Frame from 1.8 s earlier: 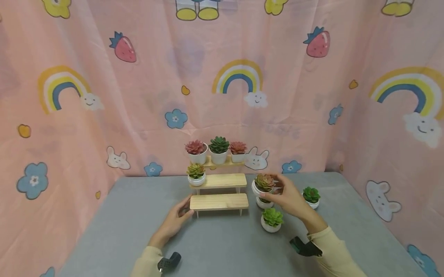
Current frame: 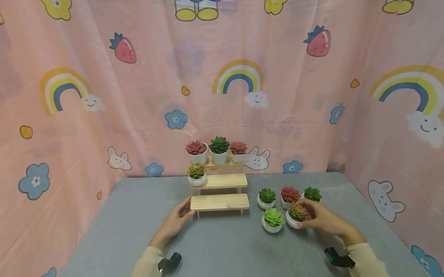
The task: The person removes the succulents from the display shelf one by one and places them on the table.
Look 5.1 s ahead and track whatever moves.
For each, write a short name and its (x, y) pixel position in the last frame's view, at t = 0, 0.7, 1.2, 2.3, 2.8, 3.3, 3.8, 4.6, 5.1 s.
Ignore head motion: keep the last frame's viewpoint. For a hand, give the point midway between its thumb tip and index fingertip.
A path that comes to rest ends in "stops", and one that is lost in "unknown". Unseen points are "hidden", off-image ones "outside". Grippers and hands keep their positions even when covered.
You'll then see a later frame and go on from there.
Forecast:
right hand: (300, 214) (299, 217) (302, 211) (279, 189) (259, 185) (241, 183) (224, 183) (207, 173) (203, 173)

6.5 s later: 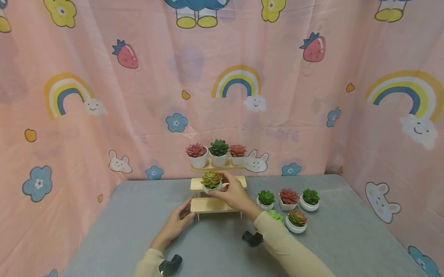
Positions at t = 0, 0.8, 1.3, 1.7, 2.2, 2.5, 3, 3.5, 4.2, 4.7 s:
yellow-green succulent in round white pot: (212, 182) (227, 189) (254, 194) (274, 195) (296, 196) (307, 199) (318, 207) (320, 217) (321, 220) (322, 220)
right hand: (217, 181) (233, 188) (258, 192) (279, 192) (300, 193) (308, 195) (320, 203) (322, 214) stops

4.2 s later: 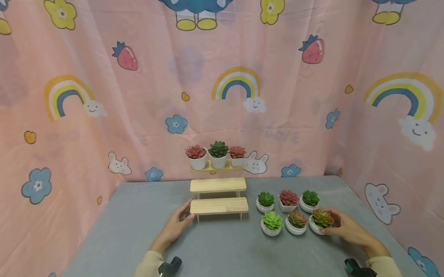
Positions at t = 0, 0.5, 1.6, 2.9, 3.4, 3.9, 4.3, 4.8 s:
pink succulent in square white pot: (237, 155) (237, 155) (237, 155) (237, 155) (237, 155) (237, 155) (237, 156) (246, 156)
right hand: (323, 219) (324, 218) (312, 189) (262, 163) (251, 154) (244, 152) (243, 154) (252, 155)

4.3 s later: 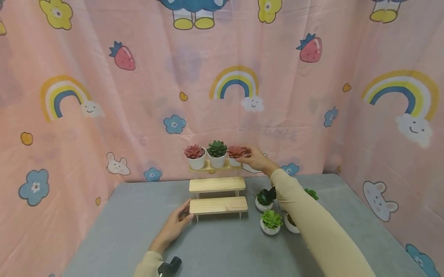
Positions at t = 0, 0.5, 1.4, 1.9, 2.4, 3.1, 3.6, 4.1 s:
pink succulent in square white pot: (236, 155) (245, 156) (260, 164) (267, 176) (273, 199) (283, 237) (279, 250) (280, 252)
right hand: (242, 154) (251, 154) (266, 162) (273, 175) (278, 196) (289, 232) (284, 245) (283, 247)

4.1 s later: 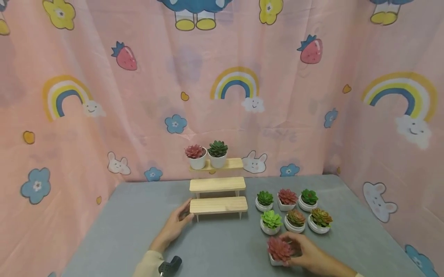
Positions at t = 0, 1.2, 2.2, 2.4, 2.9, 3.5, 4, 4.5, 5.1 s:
dark green succulent in tall white pot: (218, 153) (218, 153) (218, 154) (218, 154) (219, 154) (235, 153) (250, 160) (266, 172) (286, 192)
right hand: (283, 247) (279, 203) (228, 150) (226, 150) (226, 150) (243, 150) (259, 157) (274, 169) (293, 187)

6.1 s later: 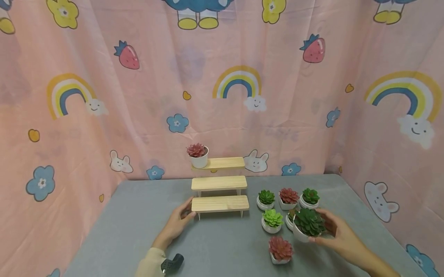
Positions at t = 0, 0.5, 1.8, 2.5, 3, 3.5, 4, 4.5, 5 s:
dark green succulent in tall white pot: (308, 225) (313, 241) (313, 247) stops
right hand: (315, 220) (320, 235) (324, 234) (307, 201) (280, 181) (246, 167) (220, 154) (208, 149) (205, 152)

